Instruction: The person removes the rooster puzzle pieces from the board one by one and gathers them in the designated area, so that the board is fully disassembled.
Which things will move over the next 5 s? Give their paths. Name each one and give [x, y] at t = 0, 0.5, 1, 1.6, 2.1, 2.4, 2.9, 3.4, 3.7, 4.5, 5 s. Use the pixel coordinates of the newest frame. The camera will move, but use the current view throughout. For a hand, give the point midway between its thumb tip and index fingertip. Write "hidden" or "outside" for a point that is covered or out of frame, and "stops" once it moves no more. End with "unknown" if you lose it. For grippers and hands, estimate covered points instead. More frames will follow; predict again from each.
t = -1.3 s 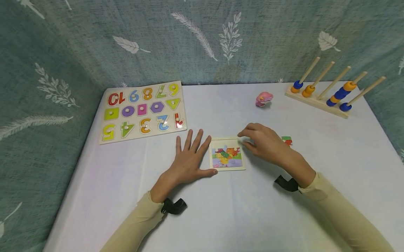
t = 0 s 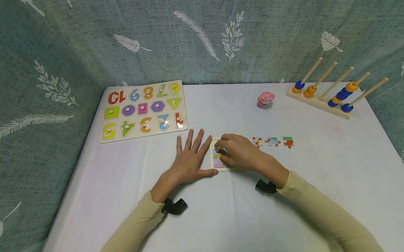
blue-green jigsaw piece with purple tail feathers: [217, 153] [216, 153] [216, 153] [216, 154] [216, 153] [216, 153] [217, 155] [227, 153] [236, 152] [256, 150] [261, 152]
right hand: [213, 153] [209, 154] [209, 155] [210, 155] [210, 152] [210, 154] [207, 153] [218, 152] [226, 152] [244, 149] [250, 150]

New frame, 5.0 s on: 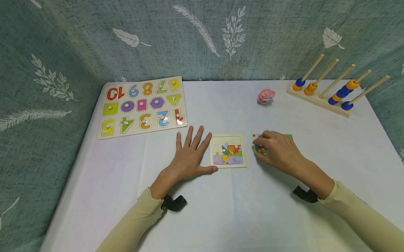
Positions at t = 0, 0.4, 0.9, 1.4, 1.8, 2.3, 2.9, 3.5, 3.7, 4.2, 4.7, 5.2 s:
right hand: [250, 148] [250, 152] [249, 154] [248, 155] [239, 152] [228, 152] [221, 153] stops

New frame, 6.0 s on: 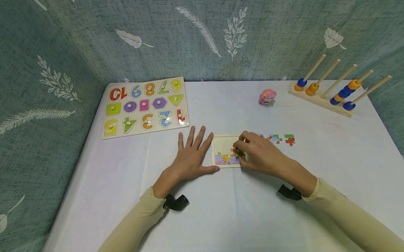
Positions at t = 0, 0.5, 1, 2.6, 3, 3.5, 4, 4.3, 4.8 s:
green and yellow rooster-body jigsaw piece: [239, 153] [250, 152] [262, 151] [277, 154] [276, 154] [276, 154] hidden hidden hidden
right hand: [232, 153] [241, 152] [254, 152] [269, 156] [269, 157] [268, 155] [256, 150] [251, 148] [240, 149]

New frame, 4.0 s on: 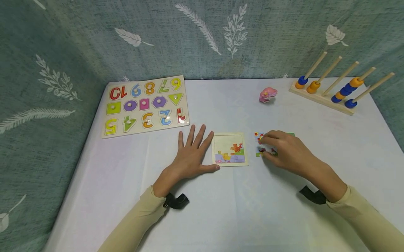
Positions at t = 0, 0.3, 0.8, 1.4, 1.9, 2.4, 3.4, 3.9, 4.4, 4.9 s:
orange and green jigsaw piece: [237, 148] [237, 148] [237, 148] [237, 150] [237, 150] [237, 148] [237, 149] [245, 150] [258, 149] [272, 148]
right hand: [256, 148] [252, 146] [240, 148] [231, 154] [230, 154] [230, 154] [229, 152] [235, 153] [248, 151] [261, 150]

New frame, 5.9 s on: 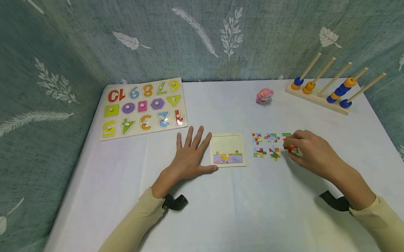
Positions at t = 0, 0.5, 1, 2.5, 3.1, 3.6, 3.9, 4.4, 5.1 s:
right hand: [279, 151] [281, 154] [280, 155] [251, 149] [237, 150] [225, 150] [218, 152] [211, 156] [210, 158]

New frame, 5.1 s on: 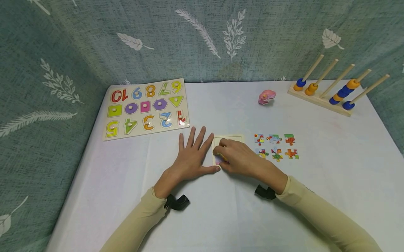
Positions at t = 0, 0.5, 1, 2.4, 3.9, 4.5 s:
lavender corner jigsaw piece: [219, 160] [219, 159] [220, 161] [252, 159] [262, 171] hidden
right hand: [212, 159] [212, 160] [213, 160] [243, 159] [255, 172] [245, 163]

